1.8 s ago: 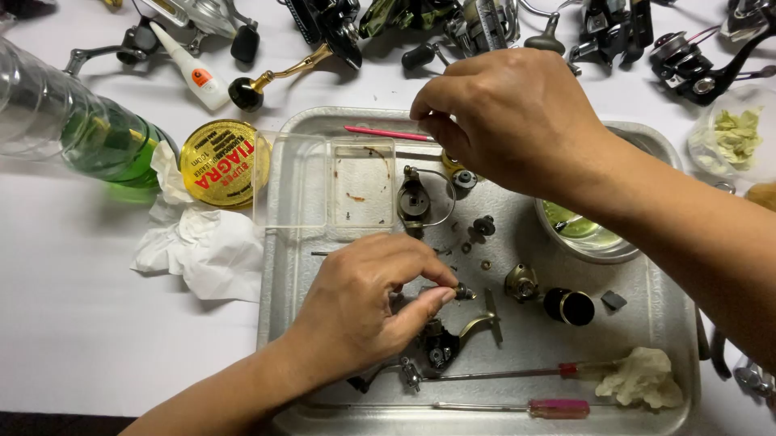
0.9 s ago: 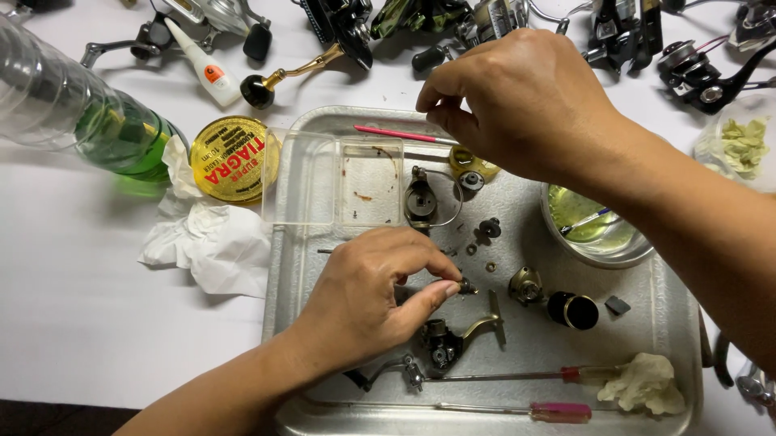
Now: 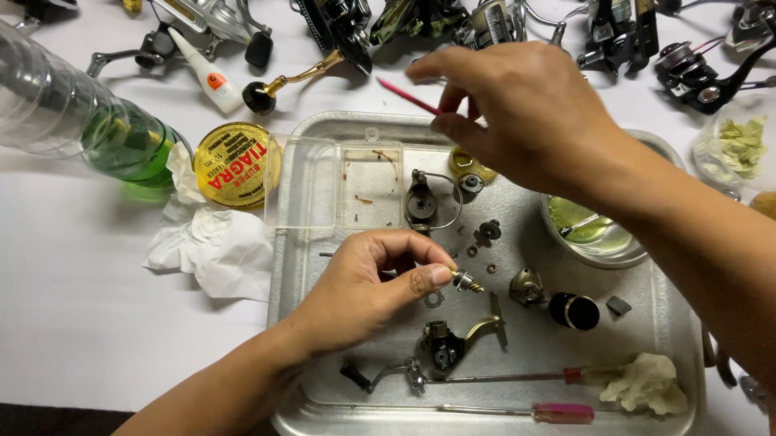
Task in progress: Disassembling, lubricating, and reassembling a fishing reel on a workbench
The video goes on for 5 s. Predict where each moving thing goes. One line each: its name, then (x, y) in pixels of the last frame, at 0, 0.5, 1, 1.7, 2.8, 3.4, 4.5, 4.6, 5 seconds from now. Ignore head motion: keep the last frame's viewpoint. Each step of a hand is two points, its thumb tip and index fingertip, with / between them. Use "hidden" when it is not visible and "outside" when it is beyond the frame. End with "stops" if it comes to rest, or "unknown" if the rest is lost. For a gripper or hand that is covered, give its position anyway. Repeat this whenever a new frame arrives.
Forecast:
pink-handled paintbrush: (424, 107) (654, 134) (549, 143) (514, 137) (530, 141) (628, 250) (629, 283) (631, 280) (626, 294)
right hand: (443, 118)/(414, 74) (621, 153)/(651, 121) (535, 147)/(555, 134) (495, 141)/(495, 139) (520, 140)/(522, 140) (622, 253)/(656, 231) (613, 280)/(646, 262) (615, 280)/(649, 262) (610, 296)/(648, 282)

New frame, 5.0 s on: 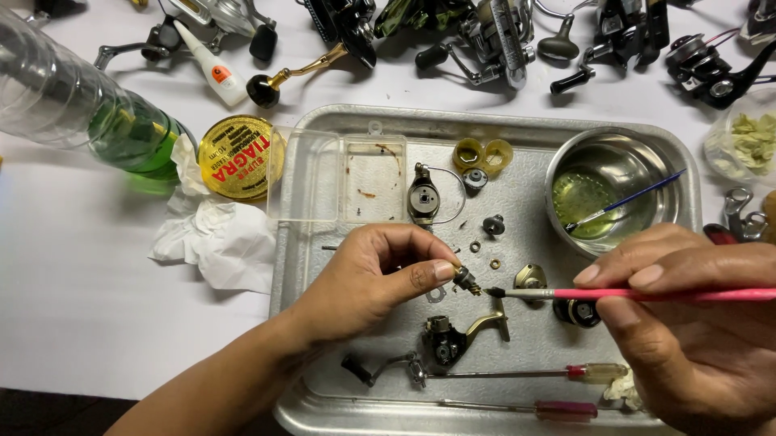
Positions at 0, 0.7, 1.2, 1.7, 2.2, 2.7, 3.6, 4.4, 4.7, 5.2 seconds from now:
pink-handled paintbrush: (630, 293) (599, 314) (598, 311) (591, 296) (590, 289) (573, 314) (514, 344) (511, 354) (534, 339) (526, 343)
left hand: (450, 270)/(452, 268) (450, 269)/(451, 267) (451, 271)/(455, 268) (452, 271)/(456, 268) (453, 273)/(454, 270) (455, 269)/(452, 271) (448, 265)/(435, 272) stops
right hand: (614, 295)/(654, 281) (584, 316)/(614, 308) (586, 312)/(622, 303) (571, 300)/(601, 291) (570, 289)/(617, 282) (557, 314)/(586, 310) (516, 367)/(516, 344) (512, 373)/(518, 363) (525, 365)/(533, 338) (517, 373)/(527, 345)

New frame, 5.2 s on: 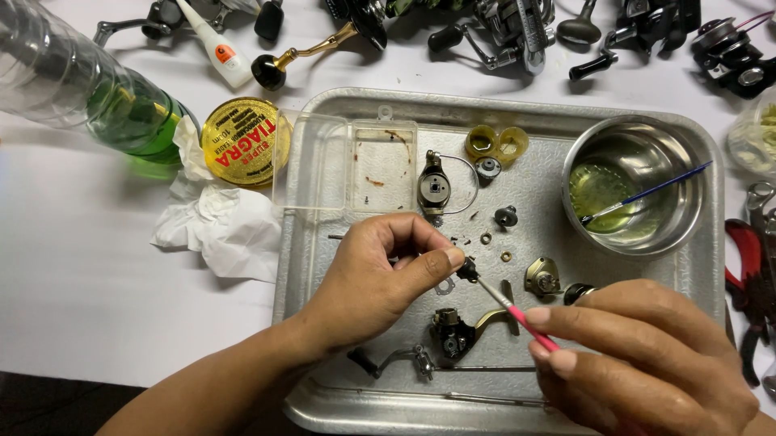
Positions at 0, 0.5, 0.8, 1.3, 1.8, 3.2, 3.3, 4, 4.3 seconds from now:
pink-handled paintbrush: (544, 340) (570, 332) (574, 328) (589, 326) (592, 313) (619, 308) (609, 311) (630, 287) (618, 266)
small pinion gear and bearing assembly: (467, 269) (473, 273) (473, 272) (477, 274) (481, 277) (486, 277) stops
left hand: (461, 255)/(449, 264) (465, 260)/(456, 267) (465, 259)/(458, 266) (466, 265)/(465, 265) (469, 269)/(472, 269) stops
right hand: (534, 370)/(545, 343) (553, 347)/(581, 335) (558, 334)/(573, 336) (575, 321)/(595, 327) (574, 318)/(606, 310) (601, 303)/(643, 300) (591, 309)/(632, 307) (612, 289)/(659, 279) (613, 267)/(650, 259)

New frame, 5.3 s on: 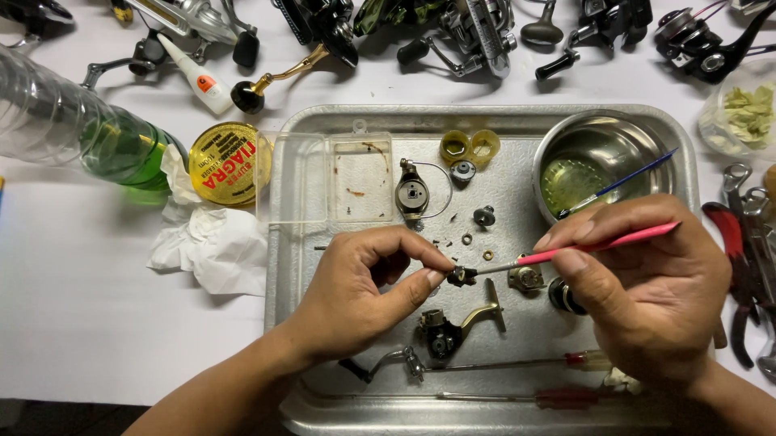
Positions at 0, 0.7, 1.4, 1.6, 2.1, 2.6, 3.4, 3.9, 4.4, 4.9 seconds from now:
pink-handled paintbrush: (567, 252) (580, 249) (581, 260) (581, 253) (580, 264) (669, 176) (361, 126) (367, 129) (396, 131) (396, 131)
small pinion gear and bearing assembly: (460, 276) (470, 294) (470, 293) (471, 293) (469, 288) (469, 296) (460, 295) (453, 284) (445, 277) (447, 279)
left hand: (438, 276)/(447, 273) (440, 291)/(453, 289) (439, 291)/(451, 291) (439, 291)/(452, 291) (434, 286)/(453, 284) (442, 297)/(457, 293) (436, 302)/(452, 297) (433, 291)/(446, 284) (429, 279)/(441, 273) (437, 278)/(443, 272)
right hand: (565, 252)/(587, 239) (580, 253)/(606, 237) (583, 262)/(608, 246) (580, 253)/(604, 240) (574, 273)/(602, 254) (691, 177)/(705, 171) (374, 144)/(376, 124) (381, 134)/(377, 119) (390, 112)/(392, 105) (481, 264)/(471, 253)

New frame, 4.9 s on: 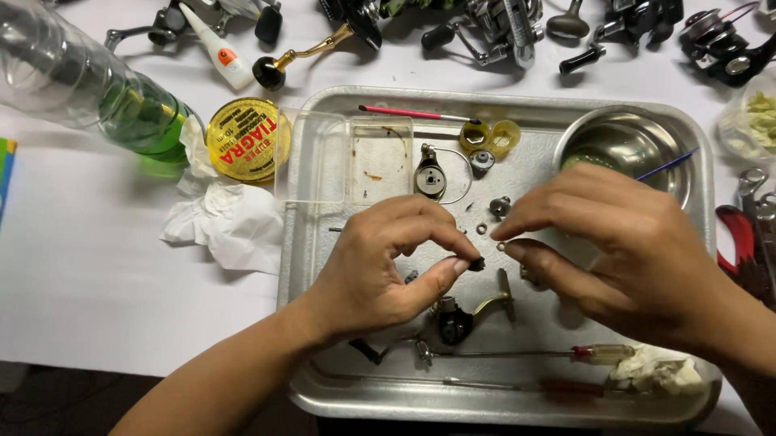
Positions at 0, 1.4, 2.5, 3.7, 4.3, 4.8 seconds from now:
small pinion gear and bearing assembly: (475, 263) (535, 302) (525, 314) (542, 287) (549, 286) (551, 290)
black reel body with gold foot: (453, 323) (453, 323) (453, 323) (453, 323) (446, 317) (454, 304)
left hand: (465, 261)/(472, 256) (543, 294)/(534, 293) (521, 302)/(511, 302) (472, 376)/(434, 301) (442, 340)/(441, 293) (440, 333)/(458, 289)
right hand: (511, 249)/(501, 238) (523, 296)/(538, 281) (527, 316)/(532, 276) (538, 295)/(548, 256) (543, 298)/(549, 263) (552, 307)/(555, 268)

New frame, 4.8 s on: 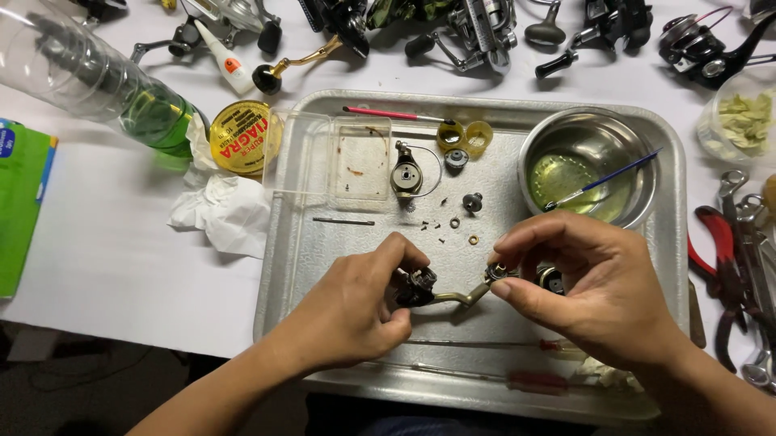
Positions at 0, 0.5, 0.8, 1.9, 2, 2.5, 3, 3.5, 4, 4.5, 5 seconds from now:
small pinion gear and bearing assembly: (497, 272) (496, 273) (504, 270) (515, 255) (515, 255) (507, 255) (499, 262) (497, 262) (492, 263) (479, 270) (474, 263)
black reel body with gold foot: (417, 288) (424, 301) (434, 293) (445, 254) (444, 251) (442, 247) (437, 249) (434, 248) (427, 243) (433, 254) (432, 268)
left hand: (400, 313)/(419, 273) (444, 328)/(446, 292) (456, 328)/(461, 295) (460, 293)/(470, 268) (460, 289)/(469, 262) (463, 284)/(467, 256) (456, 286)/(462, 255) (458, 282)/(461, 247) (452, 273)/(453, 242) (455, 284)/(461, 248) (458, 292)/(456, 255)
right hand: (497, 288)/(502, 252) (496, 288)/(504, 252) (507, 287)/(517, 252) (522, 267)/(533, 253) (522, 269)/(534, 256) (515, 267)/(528, 255) (506, 277)/(520, 265) (506, 277)/(520, 265) (503, 275)/(514, 263) (490, 279)/(499, 267) (480, 278)/(488, 265)

